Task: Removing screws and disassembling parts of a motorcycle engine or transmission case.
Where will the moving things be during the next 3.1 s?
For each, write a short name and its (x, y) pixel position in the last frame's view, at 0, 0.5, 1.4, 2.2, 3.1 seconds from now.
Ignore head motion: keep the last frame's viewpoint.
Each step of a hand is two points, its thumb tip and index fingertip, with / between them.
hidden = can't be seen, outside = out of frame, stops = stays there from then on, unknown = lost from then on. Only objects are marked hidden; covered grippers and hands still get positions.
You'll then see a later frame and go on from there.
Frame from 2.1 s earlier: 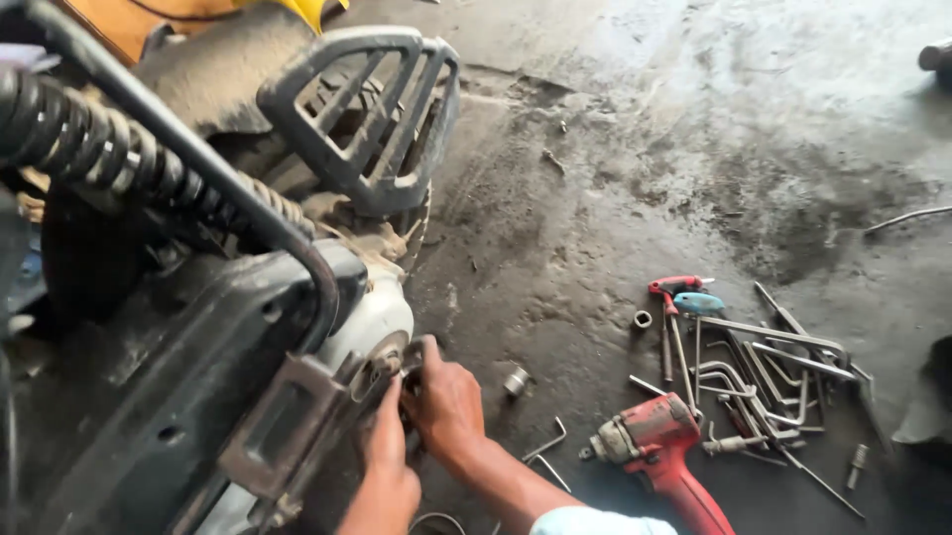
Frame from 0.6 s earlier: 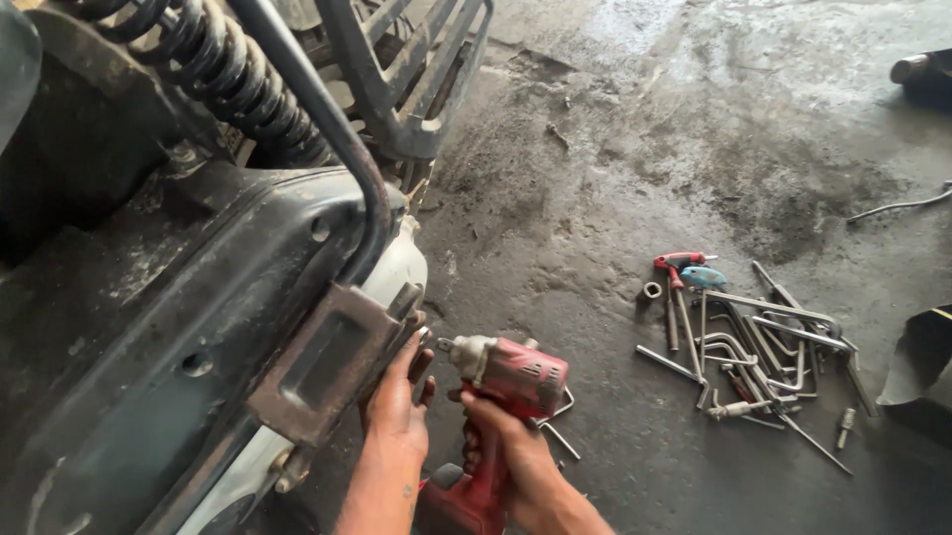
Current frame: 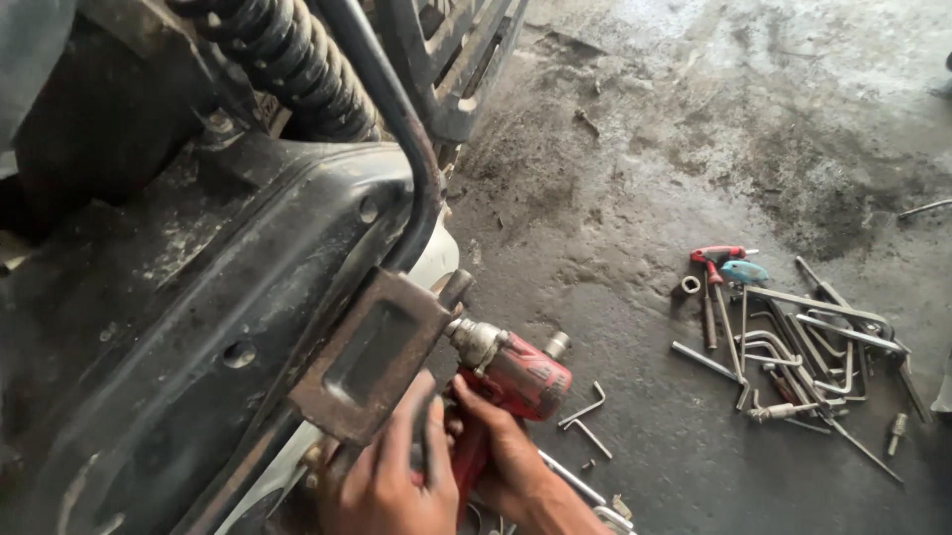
red cordless impact wrench: (513, 379) (517, 383) (514, 380) (585, 412) (763, 531)
left hand: (445, 385)/(429, 372) (422, 372)/(408, 384) (423, 370)/(416, 394) (450, 400)/(449, 386) (631, 449)/(625, 440)
right hand: (466, 383)/(455, 394) (464, 381)/(459, 409) (456, 383)/(462, 403) (540, 441)/(534, 447) outside/(797, 500)

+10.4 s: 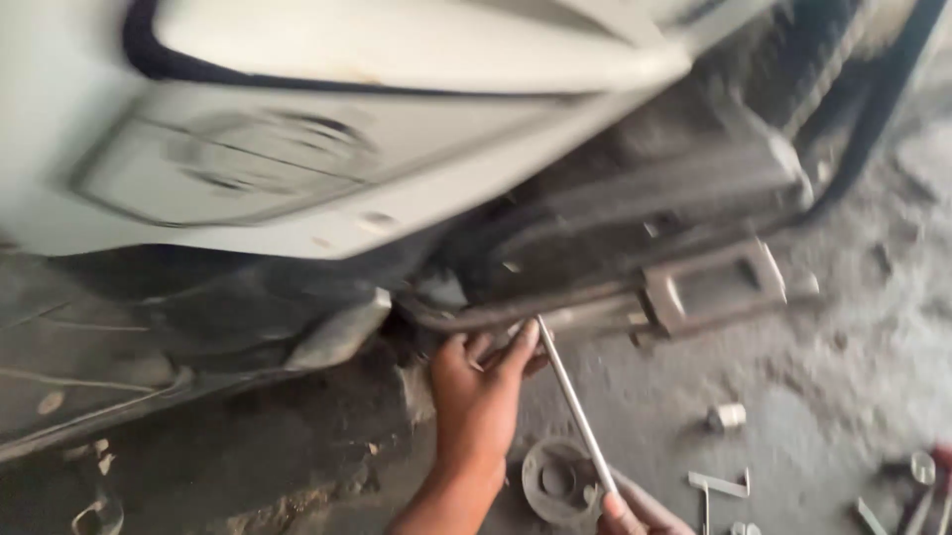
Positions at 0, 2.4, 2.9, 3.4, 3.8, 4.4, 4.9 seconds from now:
steel T-handle socket wrench: (580, 419) (782, 362) (774, 347) (781, 346) (791, 342) (771, 342) (770, 340)
left hand: (532, 334)/(524, 322) (933, 496)/(877, 413) (914, 455)/(866, 414) outside/(883, 398) (937, 436)/(893, 437) (798, 350)/(789, 360) (777, 344)/(776, 335)

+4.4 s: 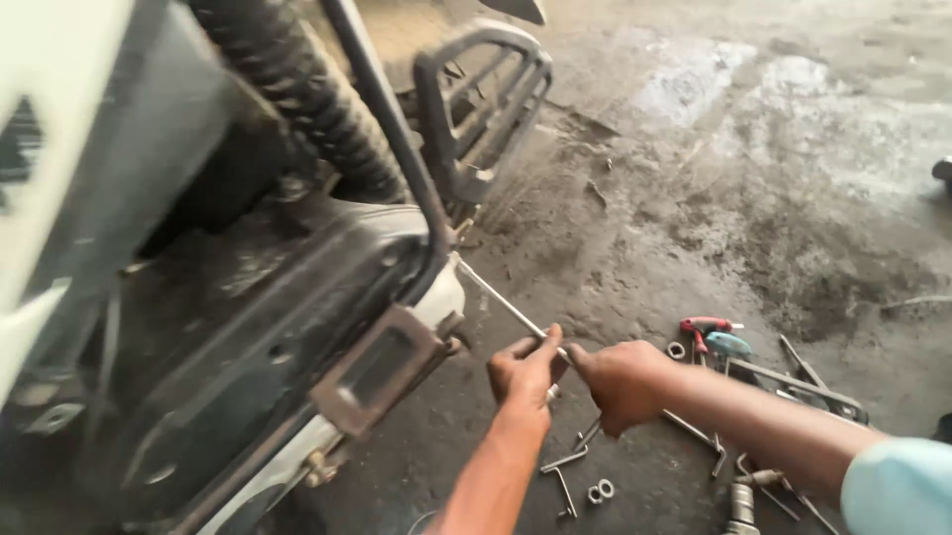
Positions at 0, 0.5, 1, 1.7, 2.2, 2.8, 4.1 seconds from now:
steel T-handle socket wrench: (538, 333) (538, 331) (549, 340) (551, 341) (557, 340) (555, 346) (558, 350)
left hand: (556, 331)/(558, 340) (544, 332)/(543, 322) (546, 332)/(538, 319) (542, 325)/(534, 321) (537, 316)/(523, 318) (541, 318)/(536, 318) (500, 306)/(501, 296)
right hand: (618, 404)/(576, 331) (584, 366)/(562, 366) (573, 373)/(570, 379) (569, 372)/(578, 381) (578, 375)/(574, 380) (577, 383)/(580, 374) (581, 377)/(573, 385)

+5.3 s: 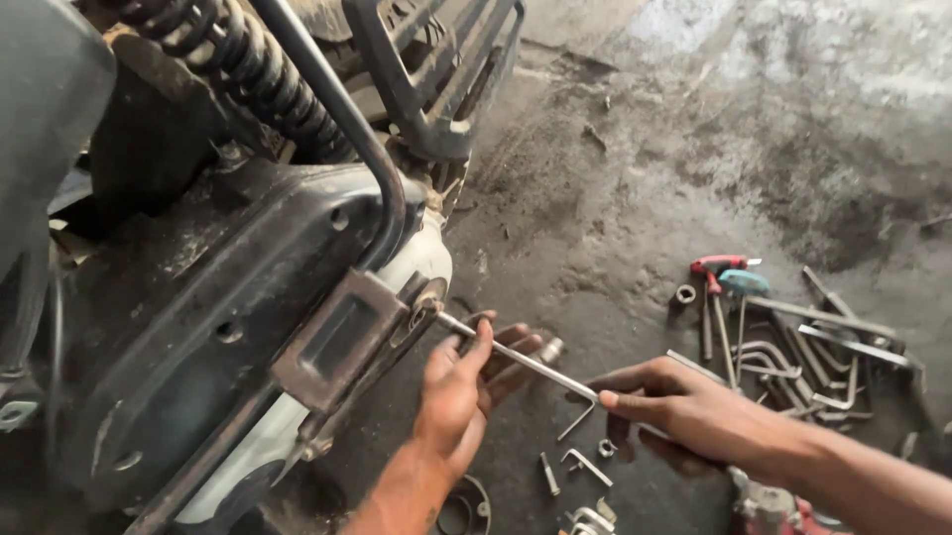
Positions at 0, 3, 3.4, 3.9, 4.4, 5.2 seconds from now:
steel T-handle socket wrench: (538, 367) (345, 456) (315, 482) (267, 520) (305, 506) (324, 471)
left hand: (481, 327)/(501, 314) (331, 463)/(339, 453) (286, 455)/(318, 428) (231, 495)/(272, 446) (262, 469)/(277, 437) (281, 394)/(296, 399)
right hand: (617, 401)/(612, 412) (449, 496)/(398, 433) outside/(337, 506) outside outside (313, 530)/(327, 495)

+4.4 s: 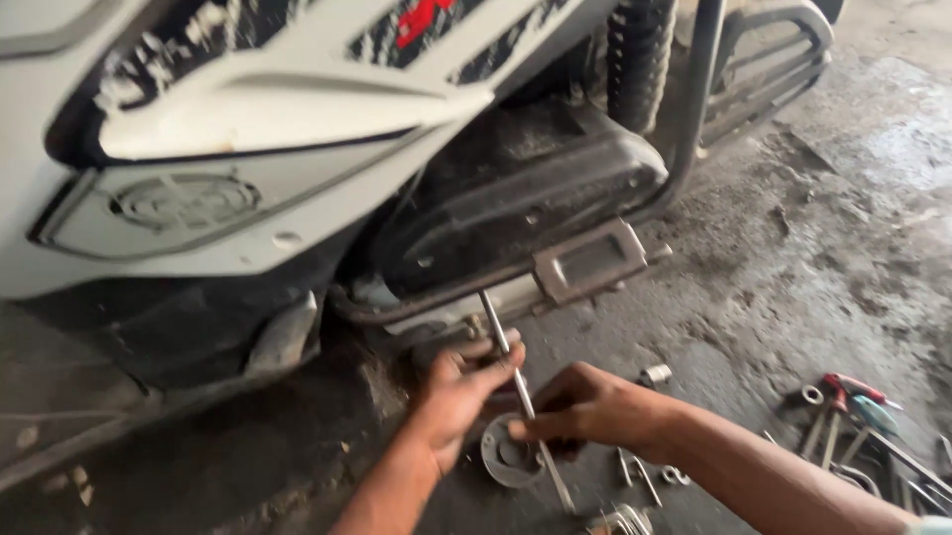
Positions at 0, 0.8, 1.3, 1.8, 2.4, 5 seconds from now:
steel T-handle socket wrench: (525, 398) (531, 385) (536, 371) (573, 384) (563, 390) (509, 438)
left hand: (514, 357)/(522, 343) (519, 318)/(515, 327) (530, 320)/(521, 332) (540, 313)/(543, 318) (543, 305)/(549, 332) (466, 362)/(495, 361)
right hand: (523, 446)/(535, 443) (542, 415)/(534, 401) (537, 409)/(531, 408) (574, 376)/(562, 392) (561, 410)/(559, 405) unknown

